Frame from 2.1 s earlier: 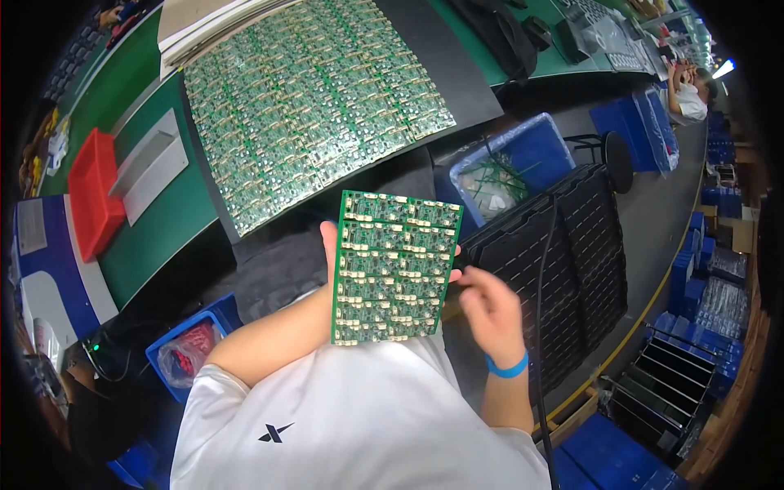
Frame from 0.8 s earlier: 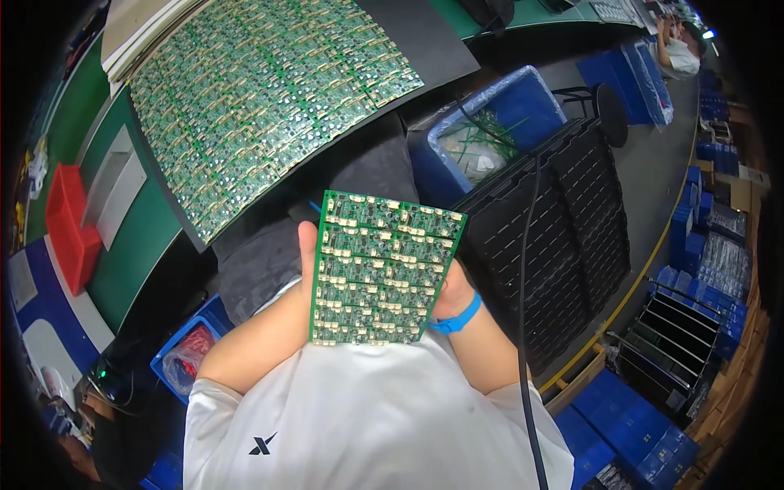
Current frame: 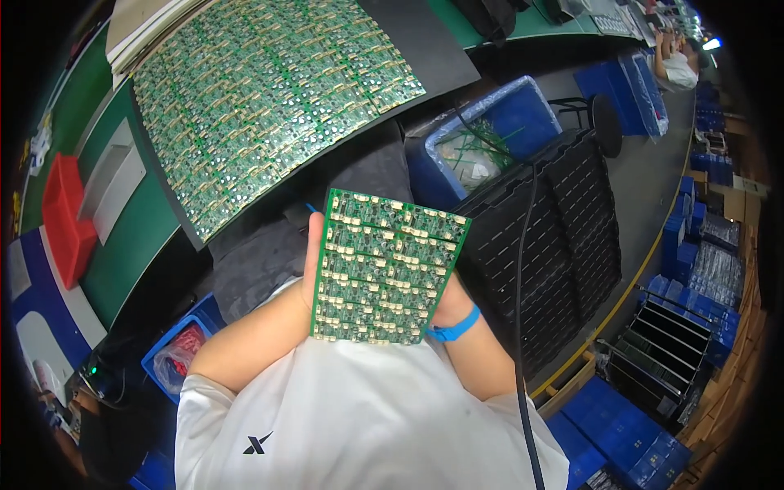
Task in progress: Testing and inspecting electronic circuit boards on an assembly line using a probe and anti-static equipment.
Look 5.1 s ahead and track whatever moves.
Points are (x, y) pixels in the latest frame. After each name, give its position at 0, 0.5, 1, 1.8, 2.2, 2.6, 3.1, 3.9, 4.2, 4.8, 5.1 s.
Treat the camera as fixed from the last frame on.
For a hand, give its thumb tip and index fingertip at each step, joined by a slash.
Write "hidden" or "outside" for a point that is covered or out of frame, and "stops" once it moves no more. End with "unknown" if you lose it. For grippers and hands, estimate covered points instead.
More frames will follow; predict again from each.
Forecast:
green circuit board panel: (385, 268) (381, 258) (384, 241) (389, 240) stops
left hand: (304, 208)/(390, 215) (307, 211)/(422, 218) (330, 186)/(427, 198) (354, 188)/(429, 203) (362, 187)/(431, 204) (364, 185)/(431, 205) (365, 187)/(429, 204) (366, 185)/(429, 210) (361, 181)/(425, 205) (367, 187)/(430, 209) (369, 186)/(432, 208)
right hand: (416, 253)/(393, 244) (453, 209)/(454, 195) (450, 193)/(451, 188) (464, 193)/(464, 189) (450, 188)/(450, 178) (442, 191)/(441, 188) (437, 190)/(439, 181) (424, 208)/(423, 204) (467, 185)/(469, 181) (430, 210)/(431, 207) (433, 208)/(435, 207)

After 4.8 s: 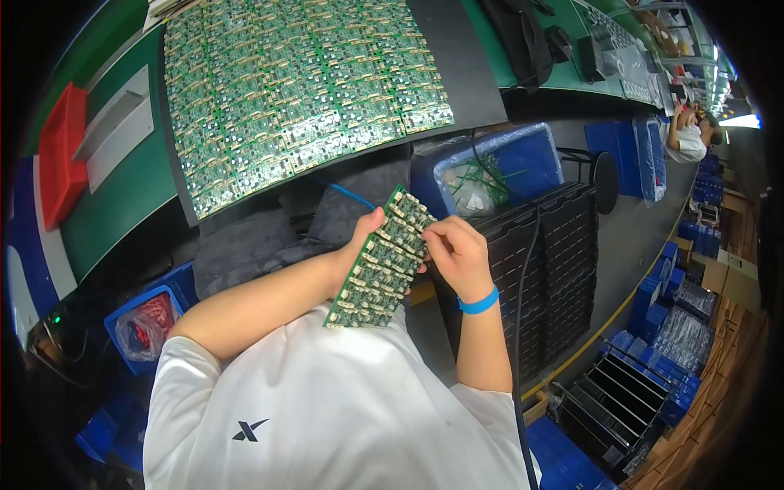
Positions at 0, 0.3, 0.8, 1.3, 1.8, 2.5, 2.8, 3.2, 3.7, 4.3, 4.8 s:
green circuit board panel: (382, 261) (385, 260) (386, 257) (385, 258) (389, 255) (395, 266) stops
left hand: (375, 202)/(427, 234) (377, 201)/(429, 234) (378, 194)/(430, 232) (377, 193)/(430, 234) (374, 196)/(430, 229) (389, 232)/(428, 237) (384, 224)/(426, 231) (386, 220)/(427, 241) (391, 213)/(429, 233) (393, 207)/(427, 235) (399, 211)/(429, 244)
right hand: (428, 236)/(429, 233) (431, 235)/(434, 234) (479, 220)/(482, 215) (425, 241)/(428, 239) (440, 222)/(441, 220) (437, 218)/(432, 223) (466, 215)/(476, 204) (438, 221)/(440, 214) (470, 213)/(475, 203) (461, 209)/(463, 207) (431, 209)/(432, 200)

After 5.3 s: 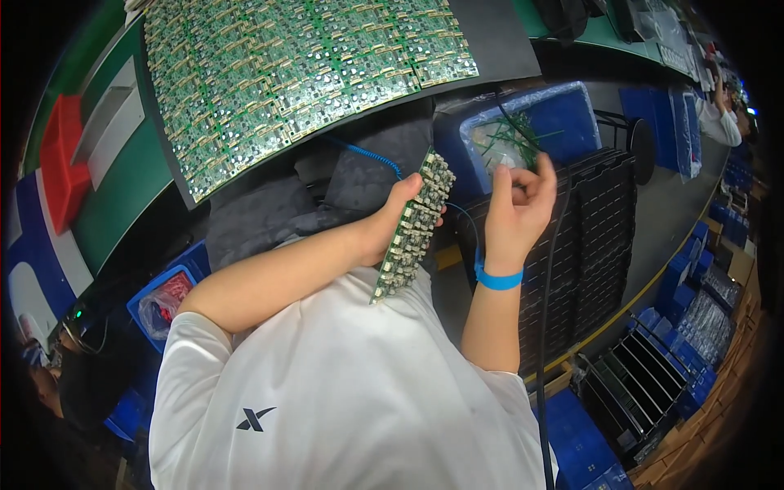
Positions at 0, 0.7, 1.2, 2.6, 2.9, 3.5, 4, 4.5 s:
left hand: (411, 171)/(445, 201) (442, 199)/(448, 171) (429, 189)/(449, 180) (418, 173)/(451, 206) (421, 176)/(457, 205) (429, 184)/(461, 210) (431, 180)/(457, 213) (427, 181)/(457, 217)
right hand: (502, 169)/(507, 162) (466, 182)/(461, 187) (444, 191)/(449, 182) (477, 182)/(479, 181) (460, 190)/(463, 182) (451, 191)/(456, 190) (453, 185)/(458, 183) (450, 188)/(450, 183)

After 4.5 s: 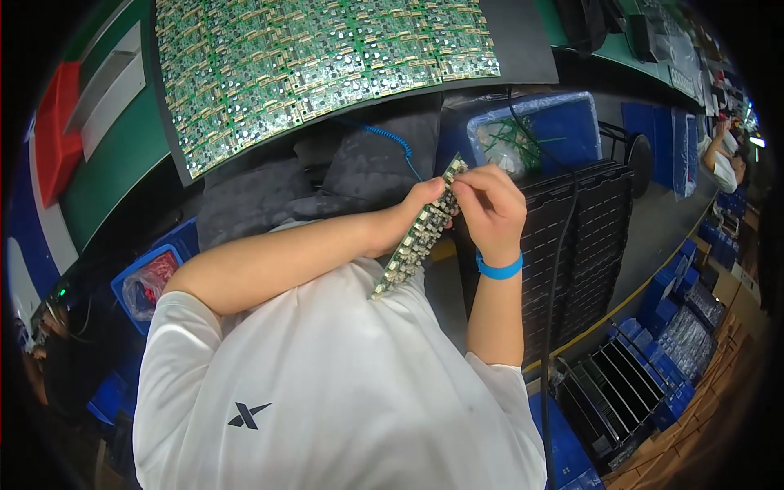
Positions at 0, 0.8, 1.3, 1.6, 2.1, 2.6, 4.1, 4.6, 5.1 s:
green circuit board panel: (423, 229) (422, 229) (425, 228) (423, 228) (423, 229) (428, 225) (418, 229) (415, 221) (414, 216)
left hand: (435, 174)/(458, 213) (435, 176)/(458, 212) (439, 177)/(461, 215) (436, 177)/(458, 214) (442, 179)/(457, 219) (439, 177)/(459, 209) (436, 186)/(463, 190) (400, 154)/(458, 185) (382, 134)/(471, 182)
right hand: (457, 184)/(459, 179) (453, 180)/(457, 177) (463, 182)/(466, 177) (455, 185)/(456, 180) (454, 180)/(460, 179) (506, 171)/(510, 173) (459, 188)/(461, 187) (471, 177)/(472, 175) (488, 183)/(489, 178)

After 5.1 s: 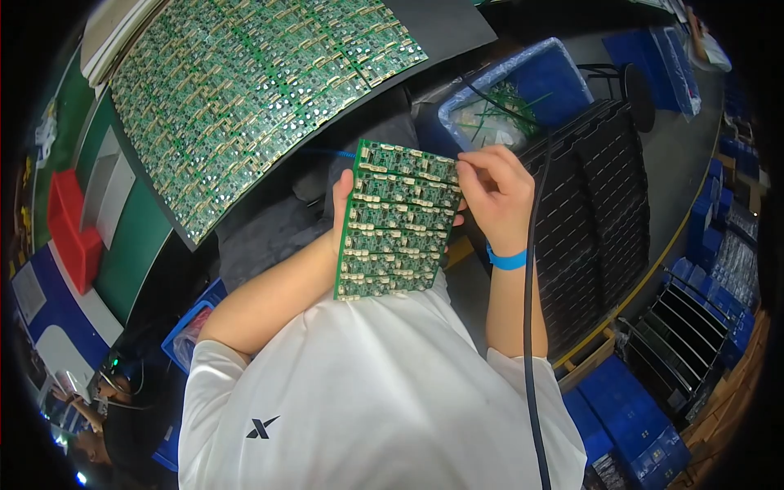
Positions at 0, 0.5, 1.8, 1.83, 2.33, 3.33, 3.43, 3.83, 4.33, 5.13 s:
left hand: (337, 157)/(446, 171) (327, 171)/(427, 173) (364, 202)/(442, 189) (366, 204)/(442, 191) (354, 188)/(437, 181) (341, 175)/(435, 176) (340, 174)/(435, 178) (332, 162)/(433, 173) (340, 159)/(439, 177) (342, 166)/(434, 173)
right hand: (462, 167)/(462, 162) (434, 184)/(437, 175) (450, 180)/(452, 183) (451, 180)/(452, 183) (498, 163)/(501, 158) (457, 187)/(458, 182) (453, 190)/(455, 185) (453, 193)/(455, 186) (456, 191)/(458, 186) (471, 190)/(473, 189)

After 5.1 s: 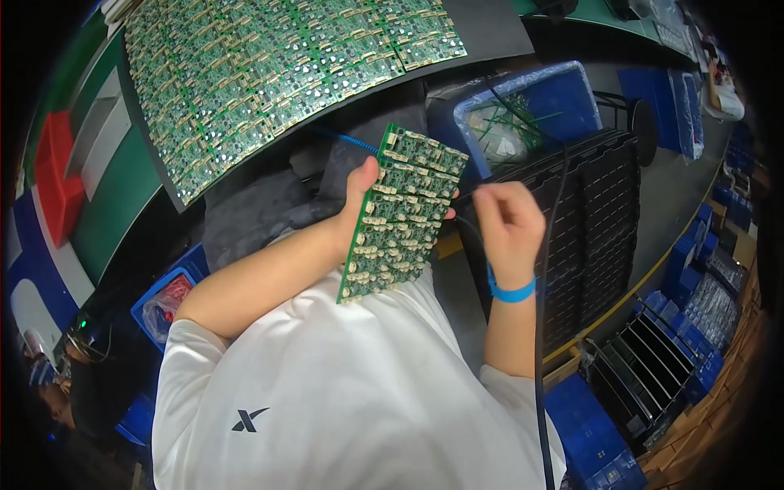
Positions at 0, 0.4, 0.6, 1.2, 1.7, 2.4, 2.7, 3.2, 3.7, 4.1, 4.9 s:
green circuit board panel: (401, 213) (411, 227) (411, 228) (401, 221) stops
left hand: (360, 145)/(447, 170) (386, 203)/(449, 170) (391, 212)/(450, 167) (365, 178)/(437, 180) (384, 205)/(439, 165) (366, 180)/(438, 184) (376, 177)/(450, 185) (380, 159)/(452, 182) (385, 162)/(454, 189) (382, 157)/(452, 185) (376, 154)/(450, 180)
right hand: (481, 192)/(483, 192) (450, 194)/(455, 195) (449, 193)/(453, 194) (477, 179)/(478, 179) (429, 189)/(425, 193) (461, 179)/(466, 171) (429, 189)/(436, 181) (437, 187)/(442, 183) (439, 187)/(446, 183) (437, 189)/(441, 182) (467, 179)/(476, 179)

